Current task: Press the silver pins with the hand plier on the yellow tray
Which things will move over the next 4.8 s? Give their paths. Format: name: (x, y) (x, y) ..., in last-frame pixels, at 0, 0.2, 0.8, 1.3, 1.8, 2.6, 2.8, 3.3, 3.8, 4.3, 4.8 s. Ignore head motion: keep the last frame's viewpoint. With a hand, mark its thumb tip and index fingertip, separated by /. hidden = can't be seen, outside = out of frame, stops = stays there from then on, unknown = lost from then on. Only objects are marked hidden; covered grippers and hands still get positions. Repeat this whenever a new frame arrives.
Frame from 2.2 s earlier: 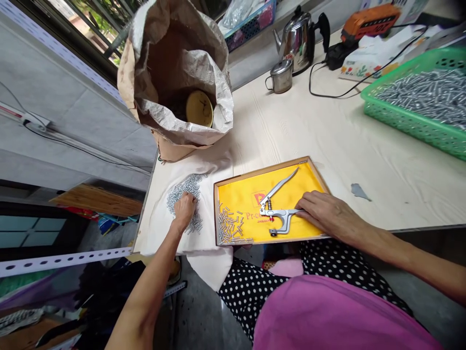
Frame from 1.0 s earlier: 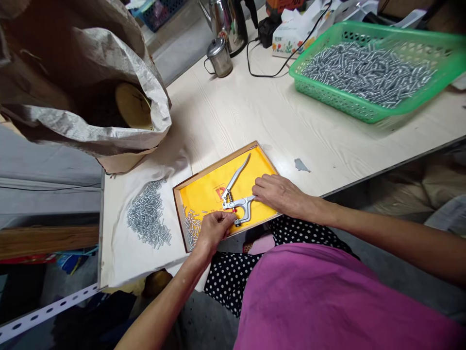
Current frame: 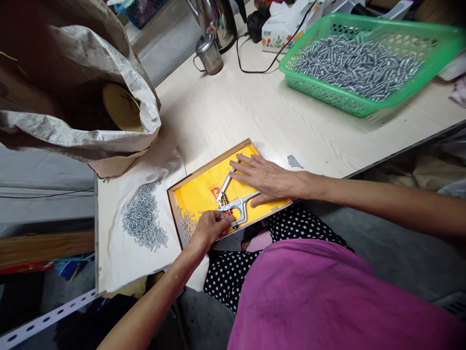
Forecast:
silver hand plier: (235, 203) (235, 203) (236, 197) (237, 196) (228, 197) (231, 208) stops
left hand: (239, 216)/(231, 230) (239, 215)/(230, 229) (247, 201)/(241, 180) (246, 201)/(243, 190) (243, 204)/(246, 200) (206, 227)/(207, 231) (160, 216)/(163, 216) (154, 212)/(158, 214) (226, 216)/(225, 222) (231, 220)/(222, 231) (230, 219)/(225, 227)
right hand: (251, 204)/(233, 178) (246, 195)/(232, 174) (255, 200)/(248, 182) (253, 194)/(251, 187) (240, 167)/(242, 170) (243, 206)/(249, 206) (243, 207)/(249, 206) (242, 207)/(250, 206) (243, 205)/(248, 204) (242, 205)/(247, 204) (246, 207)/(231, 179)

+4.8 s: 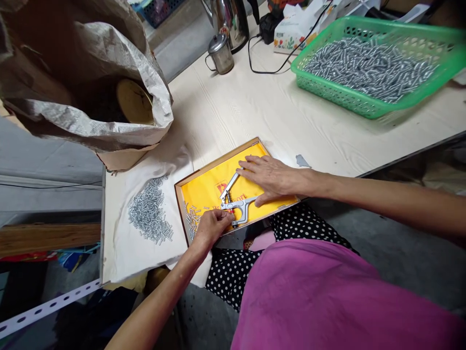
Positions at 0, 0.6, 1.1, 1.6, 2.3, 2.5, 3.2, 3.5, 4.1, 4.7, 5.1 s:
silver hand plier: (238, 203) (241, 196) (241, 193) (236, 195) (237, 203) (237, 203) (237, 203) (237, 201) (238, 202) (237, 203) (241, 198)
small silver pin: hidden hidden hidden hidden hidden hidden (208, 202) (232, 213) (234, 216) (233, 218) hidden
left hand: (236, 215)/(231, 223) (247, 202)/(240, 179) (245, 198)/(243, 187) (244, 201)/(244, 199) (182, 209)/(182, 213) (161, 198)/(162, 199) (207, 203)/(208, 203) (237, 211)/(229, 218) (241, 214)/(229, 225) (238, 215)/(230, 226) (249, 206)/(244, 182)
right hand: (252, 204)/(239, 175) (248, 202)/(242, 180) (250, 194)/(249, 186) (244, 166)/(246, 165) (253, 201)/(259, 201) (253, 201)/(259, 200) (253, 199)/(258, 199) (255, 199)/(258, 198) (255, 199)/(257, 197) (251, 197)/(246, 181) (253, 201)/(248, 182)

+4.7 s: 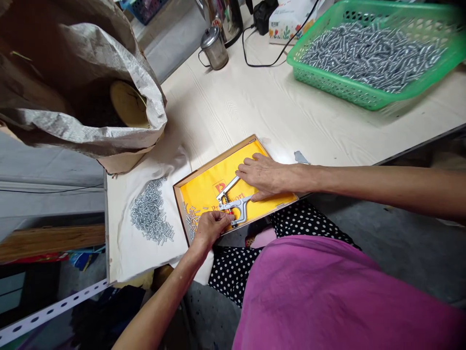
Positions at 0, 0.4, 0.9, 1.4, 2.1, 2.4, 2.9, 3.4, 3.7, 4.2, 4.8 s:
small silver pin: hidden hidden hidden hidden hidden hidden hidden (191, 199) (235, 210) (238, 214) (238, 214)
left hand: (236, 215)/(229, 226) (247, 206)/(241, 182) (246, 200)/(244, 194) (244, 206)/(246, 203) (216, 225)/(217, 231) (163, 208)/(164, 210) (162, 205)/(163, 205) (192, 200)/(192, 199) (240, 207)/(235, 215) (244, 211)/(237, 220) (244, 211)/(237, 219)
right hand: (249, 197)/(244, 181) (252, 201)/(245, 181) (253, 193)/(254, 194) (238, 165)/(240, 166) (250, 202)/(256, 204) (250, 203)/(256, 204) (256, 187)/(262, 189) (258, 189)/(261, 190) (259, 188)/(261, 190) (260, 187)/(262, 190) (252, 190)/(240, 171)

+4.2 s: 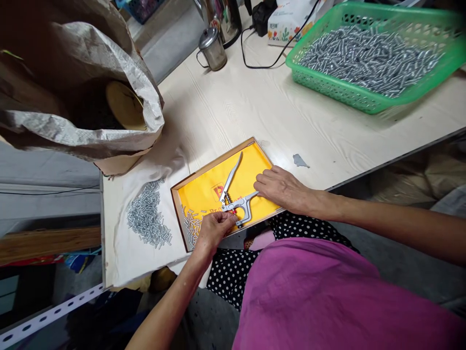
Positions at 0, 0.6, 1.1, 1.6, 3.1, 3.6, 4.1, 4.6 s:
silver hand plier: (238, 202) (238, 202) (242, 196) (245, 194) (238, 203) stops
small silver pin: hidden hidden hidden hidden hidden (200, 210) (229, 213) (230, 217)
left hand: (243, 215)/(236, 223) (243, 215)/(235, 223) (252, 203)/(243, 182) (249, 196)/(248, 194) (158, 221)/(164, 221) (197, 212)/(199, 212) (230, 212)/(228, 218) (232, 213)/(229, 222)
right hand: (259, 190)/(261, 193) (251, 192)/(239, 174) (257, 196)/(254, 182) (255, 190)/(255, 188) (247, 169)/(251, 173) (246, 169)/(249, 172) (242, 166)/(244, 170) (252, 205)/(234, 176)

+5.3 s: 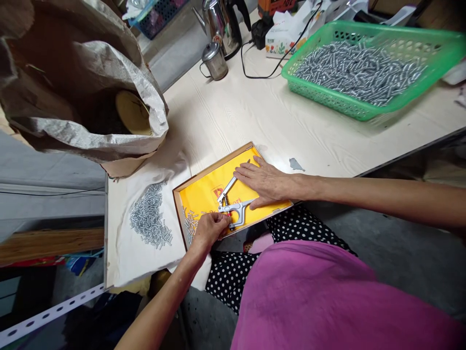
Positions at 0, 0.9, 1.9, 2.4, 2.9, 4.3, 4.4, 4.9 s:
left hand: (233, 217)/(228, 226) (245, 205)/(240, 183) (249, 212)/(253, 211) (223, 219)/(220, 225) (224, 223)/(222, 236) (225, 214)/(227, 214) (226, 215)/(227, 216) (235, 213)/(232, 219)
right hand: (248, 207)/(234, 177) (248, 206)/(234, 182) (241, 174)/(245, 176) (242, 209)/(244, 202) (248, 203)/(251, 208) (252, 202)/(257, 201) (253, 201)/(255, 202) (254, 200)/(253, 202)

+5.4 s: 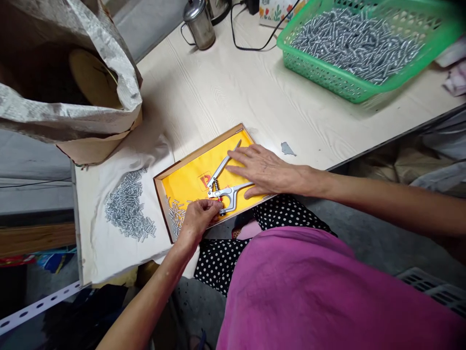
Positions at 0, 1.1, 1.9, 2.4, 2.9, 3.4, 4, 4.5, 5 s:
left hand: (227, 203)/(222, 211) (236, 191)/(232, 175) (240, 198)/(242, 198) (198, 202)/(199, 206) (208, 205)/(210, 209) (173, 209)/(176, 208) (138, 198)/(139, 194) (137, 203)/(142, 202) (200, 201)/(203, 199)
right hand: (242, 193)/(232, 174) (241, 185)/(239, 176) (232, 159)/(235, 161) (237, 193)/(238, 189) (242, 177)/(247, 179) (243, 183)/(249, 184) (241, 184)/(247, 185) (241, 184)/(247, 185) (242, 180)/(248, 182)

